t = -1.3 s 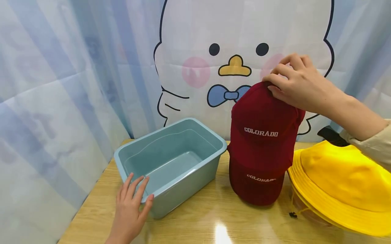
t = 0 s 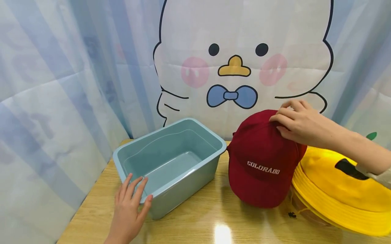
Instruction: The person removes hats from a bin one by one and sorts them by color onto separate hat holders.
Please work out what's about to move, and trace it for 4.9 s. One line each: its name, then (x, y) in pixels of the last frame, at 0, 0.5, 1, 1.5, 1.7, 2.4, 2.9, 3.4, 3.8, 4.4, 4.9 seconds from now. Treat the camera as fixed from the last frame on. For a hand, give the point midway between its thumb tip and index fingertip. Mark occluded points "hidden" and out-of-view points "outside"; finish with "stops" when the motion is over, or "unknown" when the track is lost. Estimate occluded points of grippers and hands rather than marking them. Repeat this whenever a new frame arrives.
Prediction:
dark red Colorado baseball cap: (265, 157) (267, 134) (263, 155) (257, 160) (261, 165) (267, 141) (265, 164) (259, 164) stops
right hand: (274, 125) (274, 94) (263, 117) (267, 152) (272, 140) (272, 101) (264, 129) (267, 143) (268, 141) (275, 147) (288, 166)

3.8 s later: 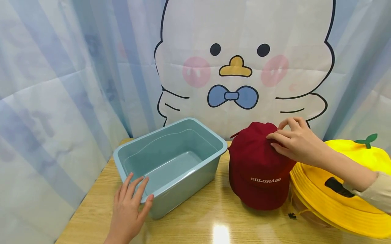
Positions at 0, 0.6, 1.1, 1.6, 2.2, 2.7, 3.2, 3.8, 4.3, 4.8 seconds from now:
left hand: (153, 184) (162, 184) (218, 182) (243, 159) (242, 154) (239, 159) (240, 155) (253, 138) (250, 138) (250, 127)
right hand: (270, 141) (276, 147) (289, 167) (292, 158) (292, 157) (290, 164) (293, 151) (277, 139) (281, 138) (285, 128)

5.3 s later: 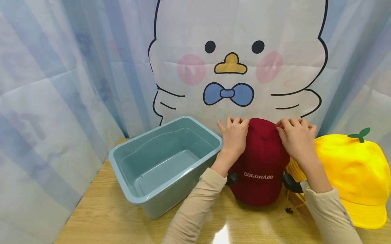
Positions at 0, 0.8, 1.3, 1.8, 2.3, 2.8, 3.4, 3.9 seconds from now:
left hand: (247, 125) (242, 172) (229, 179) (229, 181) (232, 182) (231, 177) (229, 179) (229, 181)
right hand: (278, 129) (281, 177) (278, 190) (276, 194) (278, 194) (276, 195) (273, 195) (272, 196)

